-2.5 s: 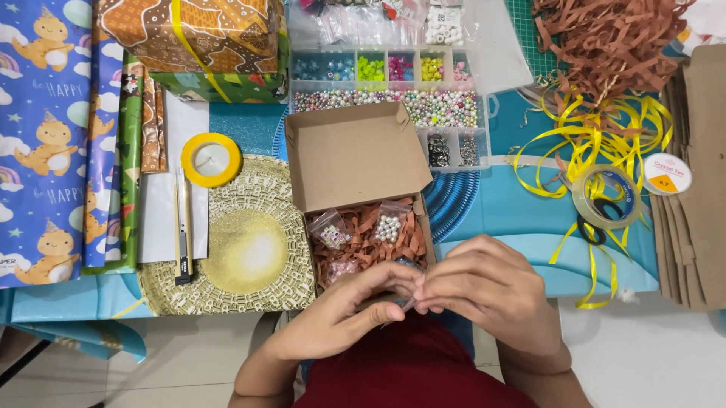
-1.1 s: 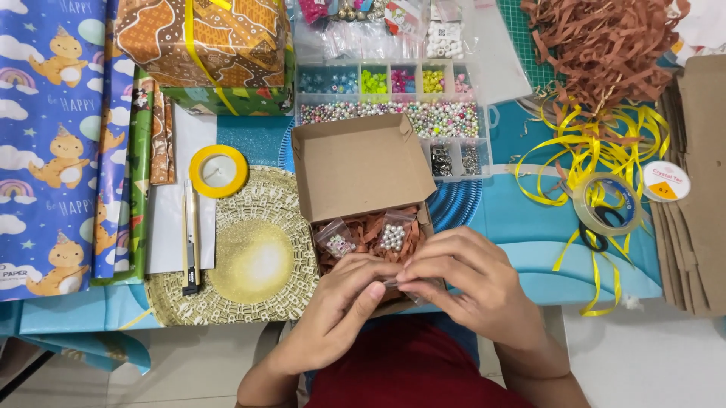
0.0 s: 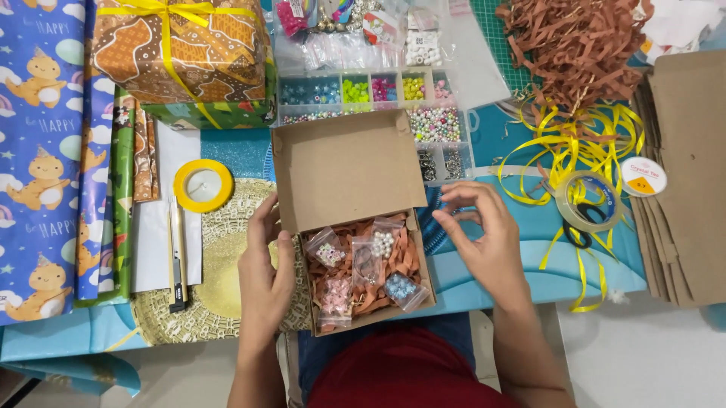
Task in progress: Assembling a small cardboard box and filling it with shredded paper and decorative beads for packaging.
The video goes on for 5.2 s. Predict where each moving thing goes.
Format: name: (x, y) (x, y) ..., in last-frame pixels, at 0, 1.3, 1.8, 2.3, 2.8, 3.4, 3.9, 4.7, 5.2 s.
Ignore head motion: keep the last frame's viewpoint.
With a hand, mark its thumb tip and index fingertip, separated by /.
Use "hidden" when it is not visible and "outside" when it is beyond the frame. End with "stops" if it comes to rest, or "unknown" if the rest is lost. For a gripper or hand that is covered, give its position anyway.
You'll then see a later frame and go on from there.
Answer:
small brown cardboard box: (355, 227) (392, 259) (387, 265) (389, 258) (392, 259) (394, 251) (396, 245) (392, 244) (385, 244)
left hand: (282, 233)/(276, 192) (316, 268)/(315, 236) (307, 287)/(316, 275) (321, 290)/(320, 272) (342, 307)/(332, 270) (354, 318)/(327, 272) (336, 299)/(321, 280) (328, 293)/(339, 282) (328, 295)/(335, 282)
right hand: (435, 214)/(442, 199) (434, 256)/(439, 217) (448, 252)/(436, 230) (445, 251)/(449, 222) (489, 277)/(496, 256) (651, 403)/outside (445, 286)/(476, 262) (444, 284)/(458, 270) (442, 281)/(449, 271)

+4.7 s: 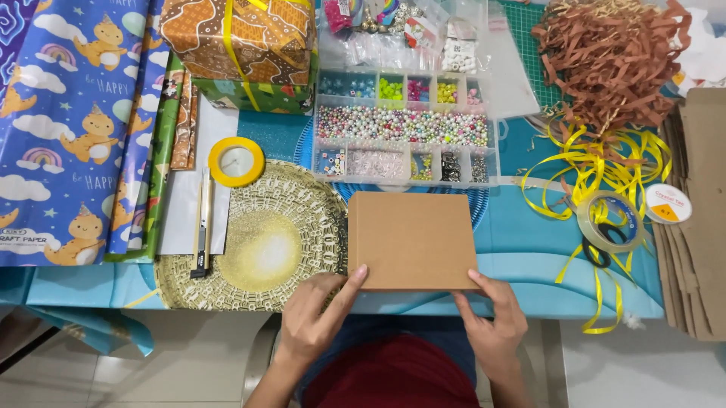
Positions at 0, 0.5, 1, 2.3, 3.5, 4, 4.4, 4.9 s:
small brown cardboard box: (412, 241) (405, 241) (403, 239) (549, 241) (557, 241) stops
blue dinosaur wrapping paper sheet with white back: (68, 136) (68, 136) (68, 136) (68, 136) (36, 120) outside (293, 169) (443, 178)
left hand: (345, 281)/(359, 269) (344, 284)/(355, 270) (347, 278)/(340, 232) (493, 293)/(500, 244) (99, 132)/outside outside (243, 223)/(252, 227) (403, 225)/(383, 169)
right hand: (457, 290)/(474, 277) (456, 287)/(465, 275) (471, 276)/(481, 235) (608, 270)/(604, 245) (624, 254)/(649, 247) (549, 251)/(564, 240) (429, 243)/(425, 191) (426, 271)/(471, 203)

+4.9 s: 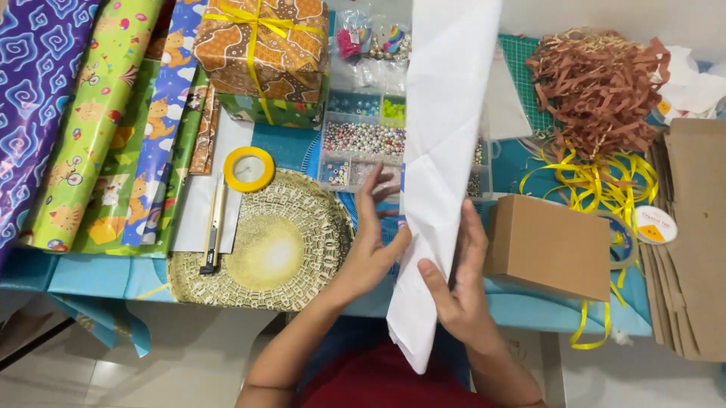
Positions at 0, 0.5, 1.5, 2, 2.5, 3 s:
small brown cardboard box: (549, 247) (549, 247) (549, 247) (549, 247) (561, 250) (563, 239)
blue dinosaur wrapping paper sheet with white back: (440, 176) (432, 185) (398, 224) stops
left hand: (404, 223)/(388, 172) (397, 257)/(405, 222) (288, 246)/(262, 222) (231, 329)/(294, 272) (309, 315)/(323, 307) (320, 322)/(342, 305)
right hand: (424, 263)/(467, 203) (443, 267)/(453, 223) (472, 276)/(460, 252) (582, 312)/(598, 223) (572, 308)/(593, 227) (569, 296)/(604, 230)

